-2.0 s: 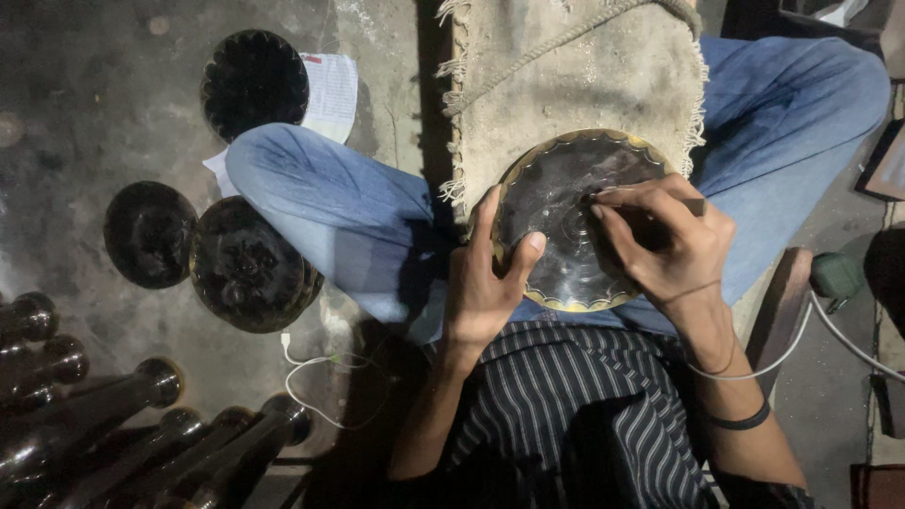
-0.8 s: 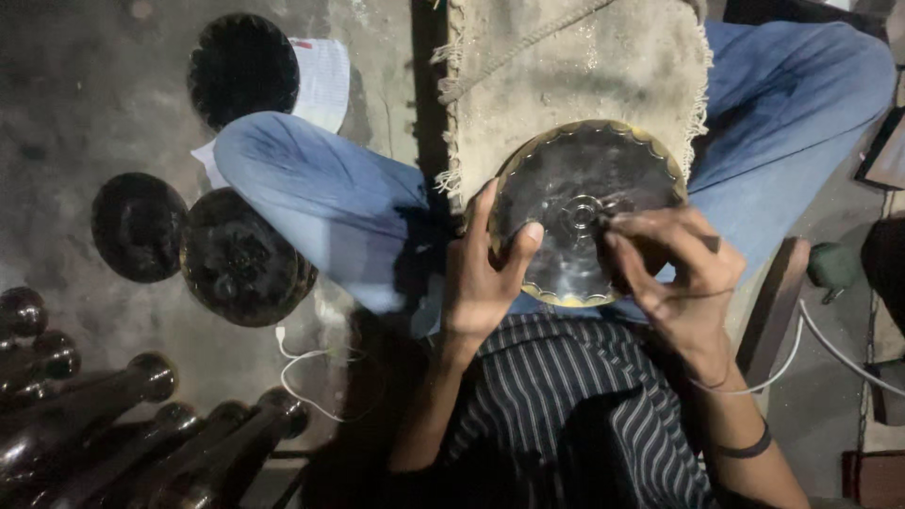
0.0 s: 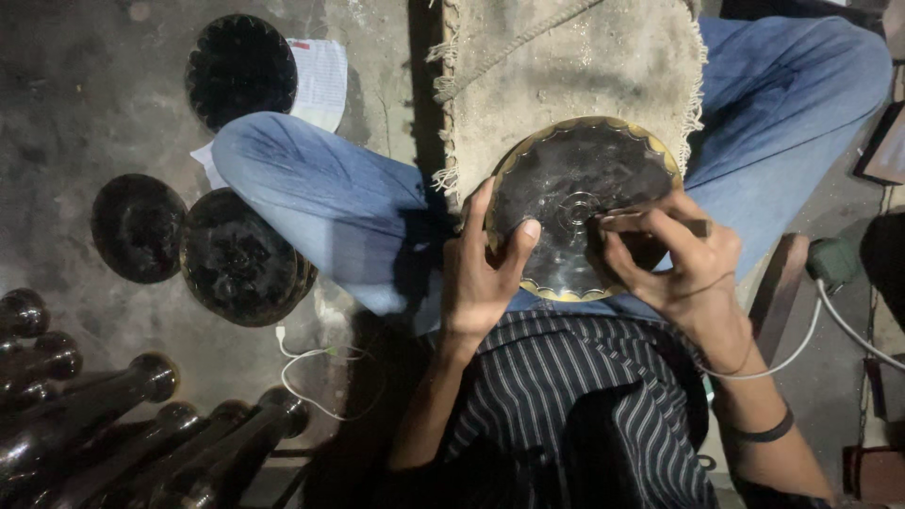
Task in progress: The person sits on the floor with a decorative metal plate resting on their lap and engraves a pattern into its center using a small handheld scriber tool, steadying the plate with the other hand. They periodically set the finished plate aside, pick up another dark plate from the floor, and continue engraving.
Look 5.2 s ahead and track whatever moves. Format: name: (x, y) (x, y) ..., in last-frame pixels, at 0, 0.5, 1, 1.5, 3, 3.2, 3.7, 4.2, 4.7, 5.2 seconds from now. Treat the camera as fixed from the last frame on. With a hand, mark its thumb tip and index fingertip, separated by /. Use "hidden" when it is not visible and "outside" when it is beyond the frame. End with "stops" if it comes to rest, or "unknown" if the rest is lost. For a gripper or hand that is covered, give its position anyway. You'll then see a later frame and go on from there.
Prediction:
dark round brass-rimmed plate: (583, 211) (582, 210) (583, 211) (584, 210) (584, 209) (584, 208) (572, 213) (160, 235) (220, 248) (235, 247)
small metal scriber: (651, 222) (641, 212) (680, 223) (658, 217) (639, 235) (638, 235) (655, 235) (796, 207) (776, 199) (782, 194)
left hand: (532, 226)/(491, 176) (532, 222)/(492, 174) (554, 253)/(485, 210) (545, 247)/(476, 208) (542, 240)/(492, 197) (541, 239)/(490, 196) (516, 230)/(482, 190) (72, 277)/(107, 269) (160, 248)/(162, 263) (160, 228)/(131, 258)
right hand: (610, 239)/(621, 219) (609, 241)/(615, 219) (640, 217)/(651, 209) (614, 202)/(629, 197) (598, 232)/(607, 219) (594, 232)/(604, 217) (621, 232)/(633, 223) (811, 198)/(824, 197) (783, 196)/(795, 187) (797, 194)/(798, 180)

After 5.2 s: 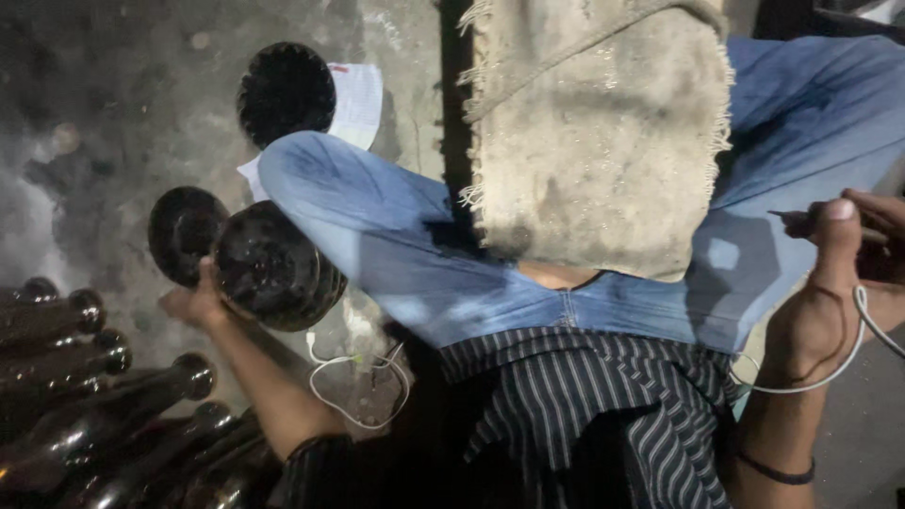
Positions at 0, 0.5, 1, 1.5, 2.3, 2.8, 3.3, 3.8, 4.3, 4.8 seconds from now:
dark round brass-rimmed plate: (188, 233) (127, 248) (521, 215) (588, 203) (582, 206) (584, 206) (593, 215) (601, 250) (593, 217) (594, 223)
small metal scriber: (820, 222) (824, 222) (781, 228) (666, 211) (655, 203) (658, 199) (710, 232) (722, 169) (685, 226) (675, 224)
left hand: (207, 238)/(180, 265) (121, 275)/(123, 290) (435, 211)/(438, 212) (514, 185)/(504, 162) (505, 191)/(500, 165) (507, 189)/(502, 166) (519, 255)/(480, 209) (537, 272)/(517, 236) (571, 285)/(510, 227) (558, 280)/(533, 243)
right hand: (836, 223)/(838, 209) (840, 216)/(844, 204) (755, 220)/(781, 216) (625, 211)/(640, 200) (612, 201)/(622, 192) (615, 207)/(619, 198) (665, 218)/(680, 207) (674, 167)/(689, 158) (640, 223)/(650, 214) (631, 216)/(644, 211)

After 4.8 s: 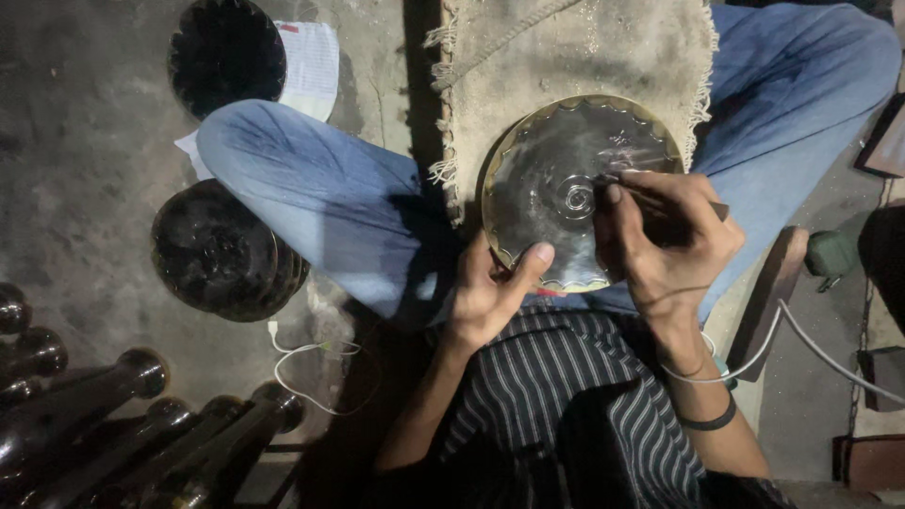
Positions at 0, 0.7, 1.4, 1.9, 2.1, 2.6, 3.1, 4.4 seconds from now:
small metal scriber: (665, 195) (651, 200) (645, 174) (638, 170) (637, 169) (648, 202) (645, 201) (643, 190)
left hand: (542, 256)/(514, 218) (540, 255)/(500, 215) (514, 207)/(491, 161) (510, 203)/(489, 163) (508, 202)/(486, 166) (510, 201)/(487, 161) (509, 202)/(484, 165) (512, 223)/(472, 189)
right hand: (619, 188)/(632, 182) (609, 194)/(619, 189) (599, 177)/(609, 169) (598, 186)/(602, 170) (594, 187)/(595, 170) (606, 211)/(608, 195) (606, 220)/(607, 200) (600, 197)/(607, 184)

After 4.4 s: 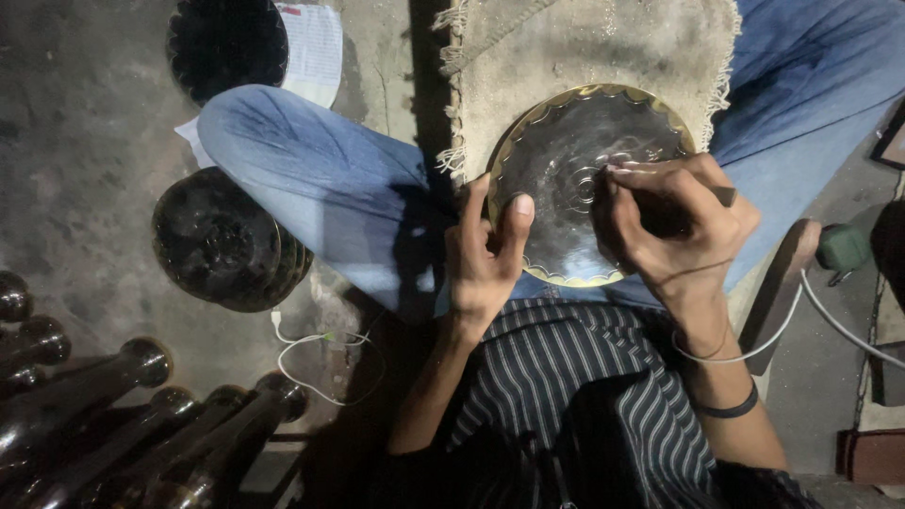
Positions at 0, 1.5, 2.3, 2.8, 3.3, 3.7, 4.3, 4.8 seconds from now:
dark round brass-rimmed plate: (591, 185) (597, 186) (616, 167) stops
small metal scriber: (666, 181) (670, 217) (691, 161) (683, 158) (681, 158) (691, 193) (687, 190) (684, 188)
left hand: (526, 214)/(485, 178) (535, 190)/(509, 149) (575, 108)/(572, 73) (570, 108)/(569, 71) (569, 106)/(565, 70) (570, 104)/(569, 74) stops
right hand: (620, 187)/(628, 175) (621, 211)/(633, 196) (636, 156)/(650, 152) (632, 157)/(648, 148) (633, 171)/(645, 158) (643, 195)/(652, 183) (637, 198)/(642, 187) (637, 206)/(643, 188)

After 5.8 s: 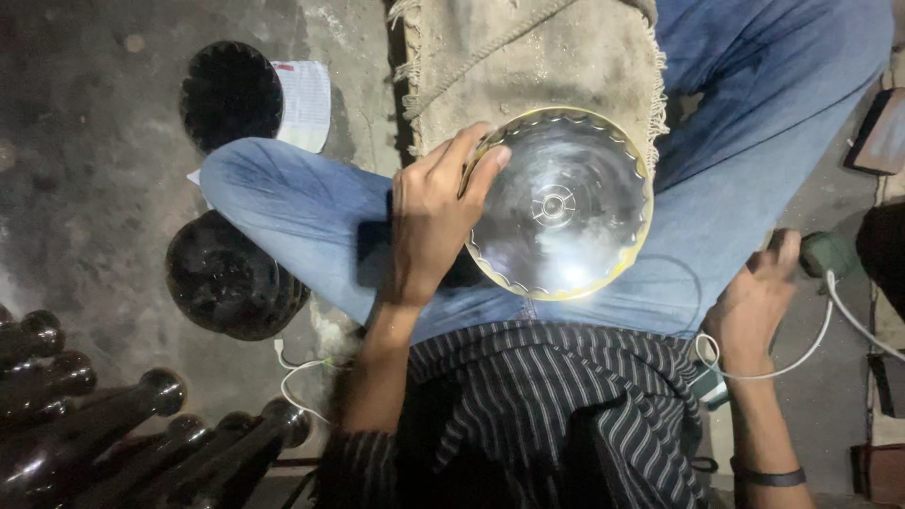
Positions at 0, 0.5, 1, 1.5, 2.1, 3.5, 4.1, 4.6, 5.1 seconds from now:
dark round brass-rimmed plate: (557, 204) (552, 204) (555, 210) (555, 210) (556, 212) (549, 210) (845, 278) (754, 284) (753, 284)
dark plate with scalloped border: (231, 96) (231, 96) (231, 96) (231, 96) (231, 96) (230, 99) (358, 144) (520, 201) (529, 219)
metal divider compass: hidden (751, 269) (794, 269) (702, 280) (702, 257) (678, 209) (809, 252) (876, 274) (817, 239)
left hand: (503, 152)/(487, 125) (473, 168)/(462, 144) (530, 225)/(533, 201) (584, 233)/(582, 212) (563, 185)/(552, 140) (216, 110)/(177, 120) unknown
right hand: (724, 269)/(729, 250) (717, 297)/(738, 267) (813, 255)/(825, 230) (675, 281)/(676, 262) (697, 270)/(700, 248) (618, 228)/(653, 225) (870, 332)/(877, 338) (840, 298)/(857, 312) (805, 229)/(808, 231)

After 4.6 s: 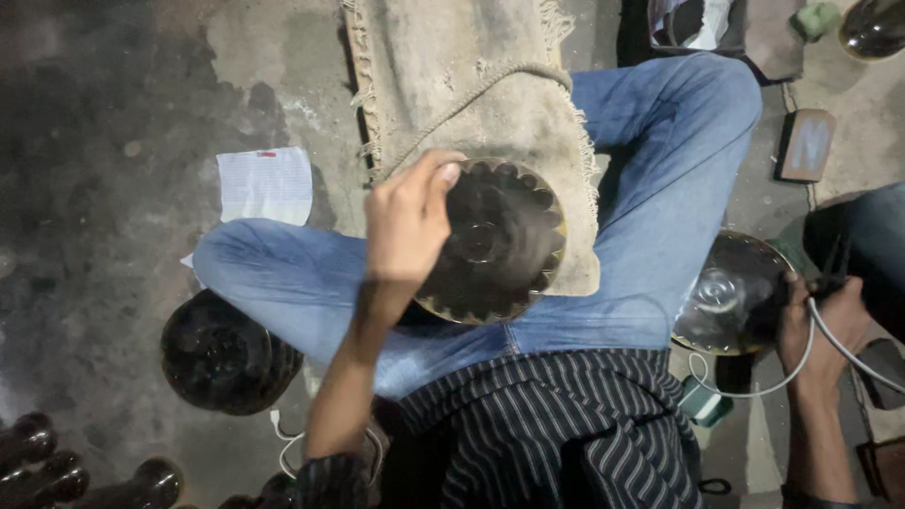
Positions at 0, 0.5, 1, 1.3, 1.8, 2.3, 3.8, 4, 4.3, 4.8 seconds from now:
dark plate with scalloped border: (484, 240) (482, 257) (458, 259) (446, 258) (432, 261) (433, 263) (380, 295) (395, 301) (394, 301) (384, 289)
metal divider compass: (834, 269) (754, 242) (584, 251) (520, 262) (512, 265) (511, 267) (497, 237) (505, 250) (502, 259) (500, 238)
left hand: (447, 163)/(456, 152) (464, 191)/(469, 167) (489, 244)/(455, 174) (512, 280)/(429, 191) (506, 272)/(406, 195) (503, 276)/(408, 194) (392, 228)/(388, 224) (390, 262)/(385, 267) (400, 253)/(389, 249) (404, 213)/(395, 215)
right hand: (808, 296)/(828, 306) (741, 234)/(747, 235) (583, 261)/(596, 233) (533, 271)/(535, 243) (517, 278)/(511, 256) (519, 285)/(510, 261) (518, 254)/(529, 229) (538, 238)/(523, 243) (541, 244)/(523, 249) (546, 234)/(556, 233)

